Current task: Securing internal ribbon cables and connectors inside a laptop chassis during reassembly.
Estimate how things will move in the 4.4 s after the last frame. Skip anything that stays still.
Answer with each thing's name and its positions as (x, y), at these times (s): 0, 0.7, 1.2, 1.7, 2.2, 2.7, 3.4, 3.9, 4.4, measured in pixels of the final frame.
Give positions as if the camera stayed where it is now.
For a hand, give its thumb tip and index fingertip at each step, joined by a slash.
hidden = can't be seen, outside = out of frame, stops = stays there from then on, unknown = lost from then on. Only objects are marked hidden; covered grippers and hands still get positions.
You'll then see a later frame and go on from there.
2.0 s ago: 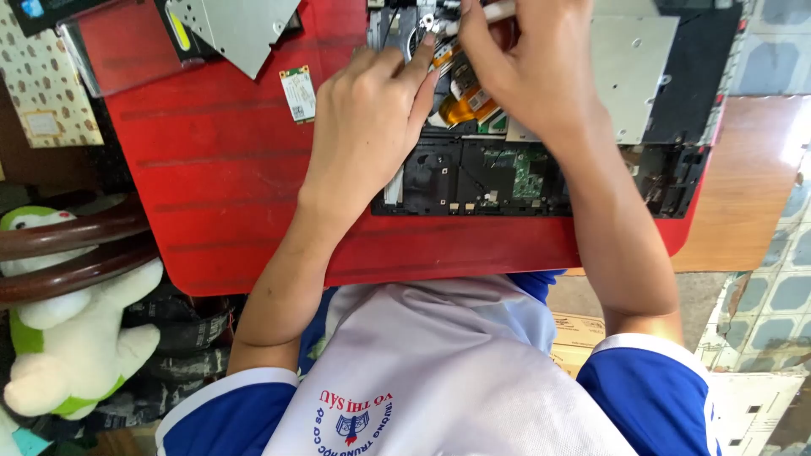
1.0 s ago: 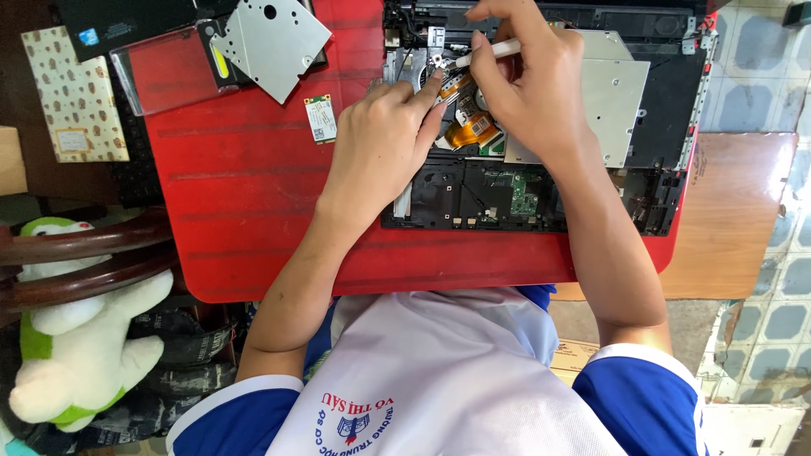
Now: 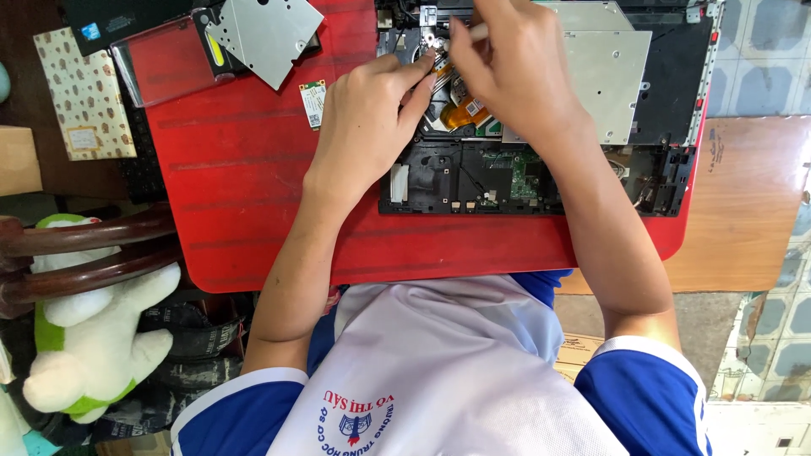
left hand: (428, 78)/(432, 56) (432, 83)/(432, 59) (432, 84)/(432, 59) (430, 83)/(432, 62) (431, 83)/(432, 58) (429, 82)/(430, 58) (428, 75)/(423, 76) (427, 78)/(425, 71) (428, 79)/(428, 64)
right hand: (458, 21)/(463, 12) (455, 32)/(439, 7) (440, 26)/(454, 32) (457, 34)/(444, 19) (447, 24)/(443, 2) (453, 23)/outside (447, 25)/(451, 11) (443, 24)/(437, 6) (449, 21)/(439, 7)

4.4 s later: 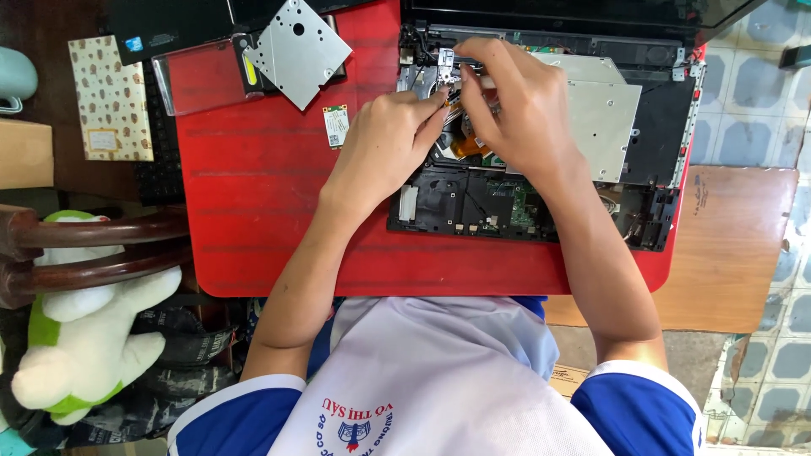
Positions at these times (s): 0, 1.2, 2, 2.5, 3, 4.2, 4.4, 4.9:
left hand: (445, 113)/(445, 100) (445, 116)/(446, 94) (446, 116)/(446, 94) (449, 114)/(446, 93) (446, 108)/(441, 77) stops

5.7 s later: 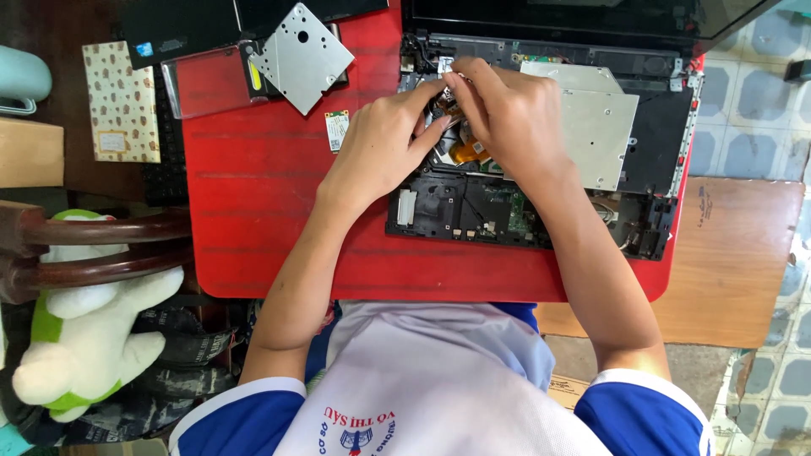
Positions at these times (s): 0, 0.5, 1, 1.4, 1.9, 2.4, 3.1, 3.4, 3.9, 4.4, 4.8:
white pen-shaped screwdriver: hidden hidden hidden hidden hidden hidden hidden hidden hidden (560, 62) (550, 89)
left hand: (445, 121)/(444, 84) (434, 99)/(440, 79) (430, 90)/(437, 77) (430, 90)/(437, 78) (440, 92)/(445, 79) (440, 87)/(442, 68) (437, 89)/(441, 67) (439, 88)/(442, 66) (440, 92)/(443, 64) (446, 96)/(450, 74) (487, 133)/(500, 113)
right hand: (452, 77)/(460, 71) (461, 82)/(446, 46) (467, 75)/(454, 54) (468, 76)/(455, 52) (463, 76)/(451, 58) (466, 76)/(458, 60) (465, 78)/(456, 64) (466, 77)/(454, 60) (471, 68)/(465, 47) (539, 52)/(526, 32) (533, 82)/(519, 69)

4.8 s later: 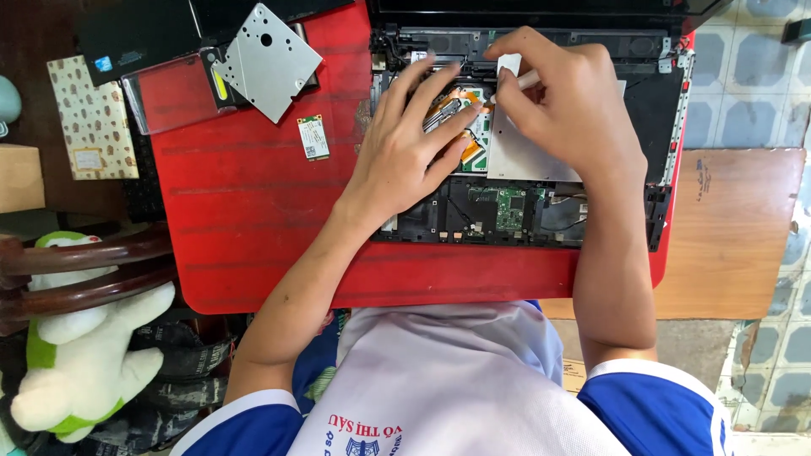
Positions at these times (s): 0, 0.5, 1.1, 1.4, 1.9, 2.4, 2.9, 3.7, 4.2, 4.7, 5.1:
white pen-shaped screwdriver: (527, 80) (526, 92) (538, 90) (540, 92) (544, 90) (540, 86) (538, 84) (540, 85) (547, 95) (539, 107) (536, 105)
left hand: (465, 131)/(477, 109) (465, 123)/(480, 105) (473, 132)/(479, 88) (469, 130)/(480, 88) (471, 131)/(477, 89) (466, 125)/(475, 92) (463, 126)/(472, 96) stops
right hand: (509, 74)/(494, 60) (498, 81)/(491, 68) (512, 78)/(508, 64) (506, 79)/(508, 66) (513, 72)/(508, 75) (523, 78)/(508, 50) (516, 82)/(507, 55) (522, 83)/(508, 58) (521, 76)/(513, 69) (490, 97)/(501, 83) (506, 103)/(496, 73)

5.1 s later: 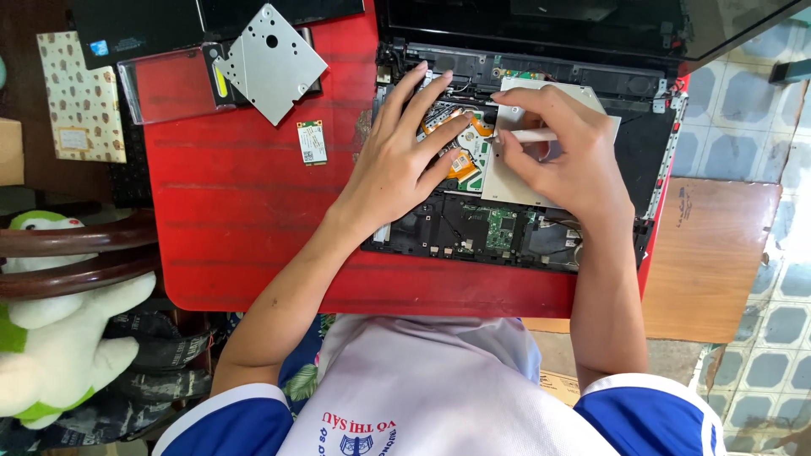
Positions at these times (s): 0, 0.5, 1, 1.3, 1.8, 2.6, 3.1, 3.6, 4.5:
white pen-shaped screwdriver: (535, 136) (538, 129) (543, 134) (529, 128) (529, 136) (523, 146) stops
left hand: (459, 147)/(470, 119) (460, 145)/(472, 116) (458, 142)/(464, 97) (455, 139)/(462, 98) (473, 154)/(476, 112) (468, 152)/(473, 127) (470, 154)/(471, 126) (467, 156)/(475, 124) (452, 134)/(462, 99)
right hand: (506, 130)/(499, 102) (509, 120)/(505, 94) (508, 113)/(504, 104) (500, 123)/(497, 100) (507, 129)/(498, 100) (500, 140)/(488, 120) (500, 139)/(487, 111) (497, 142)/(490, 129) (503, 152)/(490, 121)

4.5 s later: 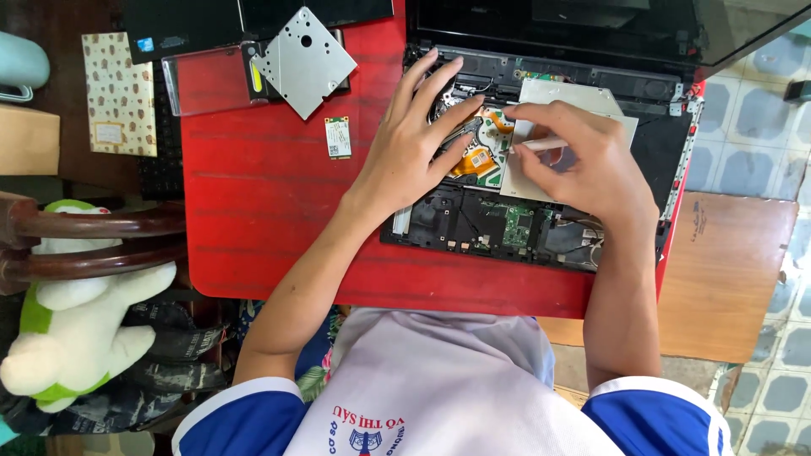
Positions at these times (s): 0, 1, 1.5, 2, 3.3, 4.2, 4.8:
left hand: (472, 130)/(483, 96) (471, 130)/(482, 100) (478, 140)/(490, 110) stops
right hand: (522, 146)/(510, 116) (526, 125)/(520, 103) (525, 122)/(519, 100) (527, 123)/(522, 104) (523, 129)/(521, 104) (526, 126)/(520, 100) (530, 131)/(519, 100)

